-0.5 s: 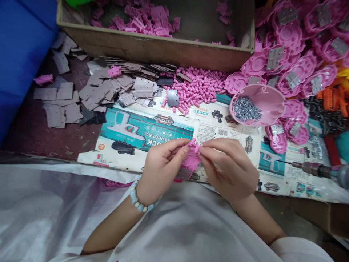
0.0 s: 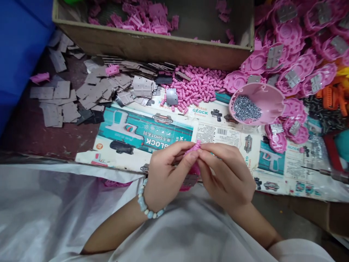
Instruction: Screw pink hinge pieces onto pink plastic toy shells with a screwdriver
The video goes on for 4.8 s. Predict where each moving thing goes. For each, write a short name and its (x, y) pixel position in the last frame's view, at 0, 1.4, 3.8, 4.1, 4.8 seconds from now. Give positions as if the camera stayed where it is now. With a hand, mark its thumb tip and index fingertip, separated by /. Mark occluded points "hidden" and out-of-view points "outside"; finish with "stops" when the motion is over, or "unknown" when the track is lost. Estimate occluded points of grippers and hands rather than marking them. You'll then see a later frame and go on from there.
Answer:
pink toy shell with metal plate: (192, 166) (201, 169) (226, 154) (227, 155) (220, 153)
gray electric screwdriver: (339, 177) (339, 177) hidden hidden outside
small pink hinge piece: (194, 148) (203, 166) (237, 156) (237, 156) (233, 154)
left hand: (195, 151)/(201, 146) (199, 167)/(208, 167) (232, 172)/(223, 173) (223, 168)/(221, 160) (209, 162)/(208, 158)
right hand: (200, 158)/(197, 155) (209, 172)/(205, 166) unknown

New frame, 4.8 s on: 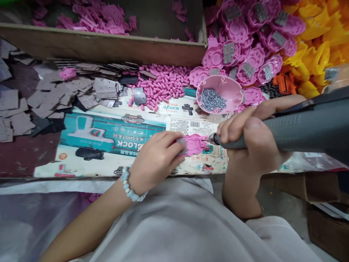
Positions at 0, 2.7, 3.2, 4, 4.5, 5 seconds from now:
pink toy shell with metal plate: (192, 145) (199, 146) hidden hidden hidden hidden
pink toy shell with metal plate: (244, 119) (244, 119) (244, 119) (185, 175) (157, 162) (153, 157)
left hand: (183, 155)/(182, 152) (191, 158)/(192, 152) unknown
right hand: (241, 122)/(263, 116) (266, 129)/(275, 129) unknown

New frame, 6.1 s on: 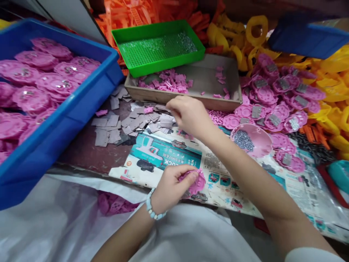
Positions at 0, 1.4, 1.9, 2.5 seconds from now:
pink toy shell with metal plate: (195, 180) (187, 176) (196, 182) (208, 183)
small pink hinge piece: hidden (213, 168) (199, 166) (209, 181)
left hand: (197, 174)/(201, 178) (187, 162)/(193, 164) (192, 169)/(196, 161) (204, 187)/(211, 176)
right hand: (172, 111)/(166, 112) (201, 176)/(203, 168) (207, 172)/(204, 172) (213, 185)/(212, 179)

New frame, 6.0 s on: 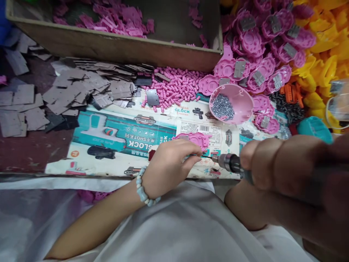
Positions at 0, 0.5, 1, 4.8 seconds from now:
left hand: (199, 156)/(203, 157) (200, 157)/(203, 159) (194, 153)/(195, 149) unknown

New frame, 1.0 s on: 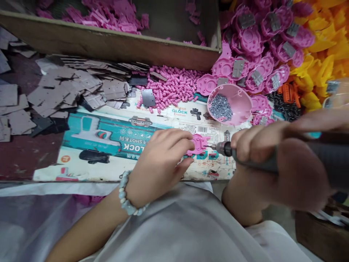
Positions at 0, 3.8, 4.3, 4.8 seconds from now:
gray electric screwdriver: hidden outside (346, 159) (342, 165)
handful of pink hinge pieces: (112, 17) (112, 17) (125, 11) (177, 36)

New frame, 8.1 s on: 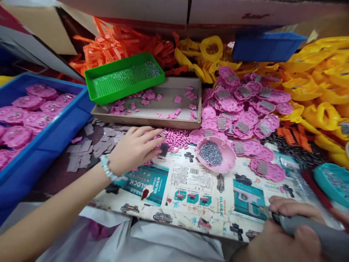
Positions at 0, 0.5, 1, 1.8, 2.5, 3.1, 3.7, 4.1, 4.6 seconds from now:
pink toy shell with metal plate: (200, 135) (202, 134) (150, 201) (159, 196) (152, 202) (151, 207) (151, 206) (159, 207) (167, 204)
gray electric screwdriver: (316, 234) (338, 252) (303, 240) stops
small pink hinge piece: hidden hidden hidden hidden hidden (165, 181) (168, 183) (164, 197) (166, 203)
left hand: (163, 148)/(169, 141) (193, 133)/(194, 130) (152, 189)/(154, 186) (154, 193)/(162, 192) (146, 198)/(155, 203) (146, 191)/(152, 198) (149, 188)/(154, 194) (155, 188)/(163, 187) (157, 207)/(164, 201)
right hand: (299, 222)/(329, 217) (334, 247)/outside (189, 184)/(186, 175) (156, 188)/(152, 188) (143, 197)/(143, 194) (167, 184)/(165, 186) (172, 183)/(168, 178) (167, 193)/(164, 190) (157, 209)/(154, 204)

